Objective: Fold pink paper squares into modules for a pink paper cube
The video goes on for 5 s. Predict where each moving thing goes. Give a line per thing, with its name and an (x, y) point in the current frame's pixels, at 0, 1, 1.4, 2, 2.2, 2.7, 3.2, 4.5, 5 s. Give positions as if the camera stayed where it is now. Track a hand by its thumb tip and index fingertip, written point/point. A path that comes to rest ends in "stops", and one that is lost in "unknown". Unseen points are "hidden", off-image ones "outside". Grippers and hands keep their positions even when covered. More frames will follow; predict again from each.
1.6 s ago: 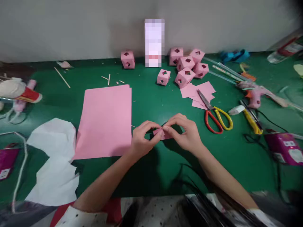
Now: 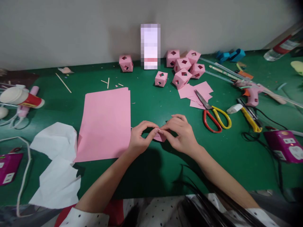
left hand: (157, 129)/(158, 130) (158, 130)/(157, 132) (151, 125)/(151, 129) (157, 129)/(156, 129) (155, 127)/(154, 131) (154, 128)/(154, 127) (154, 132)/(153, 131) (156, 129)/(156, 130) (161, 132)/(160, 132)
right hand: (161, 131)/(161, 133) (160, 131)/(158, 133) (157, 130)/(157, 122) (160, 128)/(160, 132) (157, 130)/(157, 131) (161, 129)/(160, 133) (159, 133)/(158, 130) (161, 129)/(160, 129) (163, 130)/(162, 134)

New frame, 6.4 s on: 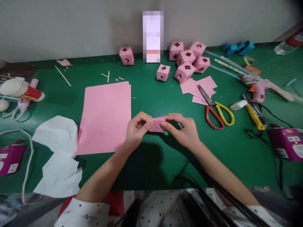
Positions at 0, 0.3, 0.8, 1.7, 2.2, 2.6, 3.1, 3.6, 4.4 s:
folded pink paper module: (158, 125) (160, 133) (153, 138) (149, 130) (150, 131) (150, 133) (150, 131) (153, 128) (155, 126)
left hand: (152, 122)/(153, 124) (156, 127)/(153, 131) (157, 128)/(154, 134) (151, 121)/(148, 130) (152, 121)/(150, 128) (154, 121)/(153, 126) (153, 118)/(150, 126) (153, 118)/(149, 127) (151, 121)/(142, 138)
right hand: (162, 124)/(160, 121) (164, 128)/(169, 135) (159, 129)/(168, 139) (153, 133)/(160, 146) (155, 135)/(166, 145) (154, 137)/(167, 142) (152, 129)/(159, 143) (155, 126)/(161, 138) (158, 125)/(165, 143)

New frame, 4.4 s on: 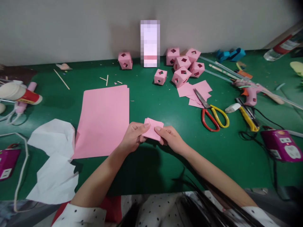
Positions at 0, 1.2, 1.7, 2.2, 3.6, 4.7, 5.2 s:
folded pink paper module: (153, 129) (155, 122) (156, 120) (156, 123) (156, 121) (155, 123) (157, 124)
left hand: (149, 123)/(139, 140) (153, 125)/(149, 140) (152, 124)/(152, 140) (153, 126)/(145, 144) (150, 121)/(148, 136) (154, 124)/(150, 133) (154, 126)/(150, 138)
right hand: (156, 127)/(162, 146) (155, 126)/(159, 144) (155, 126)/(155, 140) (158, 126)/(167, 143) (157, 125)/(164, 143) (156, 127)/(158, 145) (154, 129)/(158, 148)

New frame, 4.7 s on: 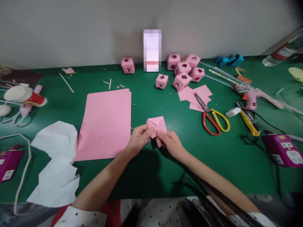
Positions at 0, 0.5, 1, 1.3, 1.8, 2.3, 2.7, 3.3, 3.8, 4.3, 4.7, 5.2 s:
folded pink paper module: (157, 126) (158, 127) (159, 127) (160, 129) (158, 124) (158, 126) (160, 127) (161, 127) (160, 131) (159, 129) (157, 133) (156, 134)
left hand: (155, 127)/(151, 136) (156, 129)/(152, 141) (154, 126)/(150, 140) (154, 128)/(152, 140) (156, 130)/(153, 143) (155, 130)/(153, 139) (156, 130)/(154, 142) (152, 126)/(152, 138) (151, 127)/(147, 140) (151, 126)/(145, 138) stops
right hand: (157, 130)/(159, 149) (156, 132)/(160, 151) (155, 134)/(160, 151) (155, 137)/(164, 152) (161, 129)/(163, 144) (160, 129)/(166, 147) (159, 130)/(162, 149) (159, 131)/(165, 149) (158, 135)/(166, 150) (159, 130)/(165, 147) (158, 134)/(167, 148) (159, 134)/(167, 150)

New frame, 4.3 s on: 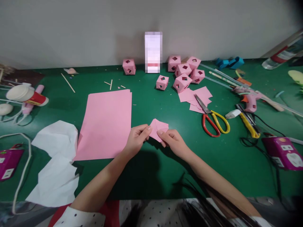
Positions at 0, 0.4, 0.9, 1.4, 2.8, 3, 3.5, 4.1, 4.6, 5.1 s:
folded pink paper module: (159, 130) (157, 134) (156, 135) (154, 127) (164, 120) (160, 121) (159, 124) (158, 128) stops
left hand: (151, 127)/(145, 138) (153, 128)/(146, 138) (151, 126)/(144, 137) (148, 121)/(142, 133) (150, 123)/(151, 119) (154, 126)/(152, 118) (156, 128)/(153, 120) (159, 130)/(158, 123) (158, 129)/(158, 127) (158, 130)/(159, 128)
right hand: (159, 131)/(164, 148) (158, 135)/(167, 149) (158, 135)/(166, 151) (158, 128)/(160, 131) (171, 120)/(171, 123) (167, 122)/(167, 124) (164, 126)/(161, 118) (161, 127)/(158, 122) (160, 128)/(161, 127) (163, 130)/(162, 128)

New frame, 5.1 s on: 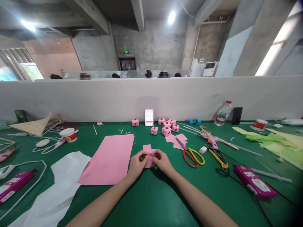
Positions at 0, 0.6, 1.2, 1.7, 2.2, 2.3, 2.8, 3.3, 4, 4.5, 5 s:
right hand: (153, 159)/(152, 157) (152, 153)/(153, 153) (149, 164)/(150, 155) (149, 162)/(149, 157) (150, 161)/(149, 156) (150, 162)/(149, 157) (154, 151)/(153, 153) (154, 152)/(154, 149) (151, 157)/(151, 151) (154, 154)/(151, 152) (152, 154)/(152, 155)

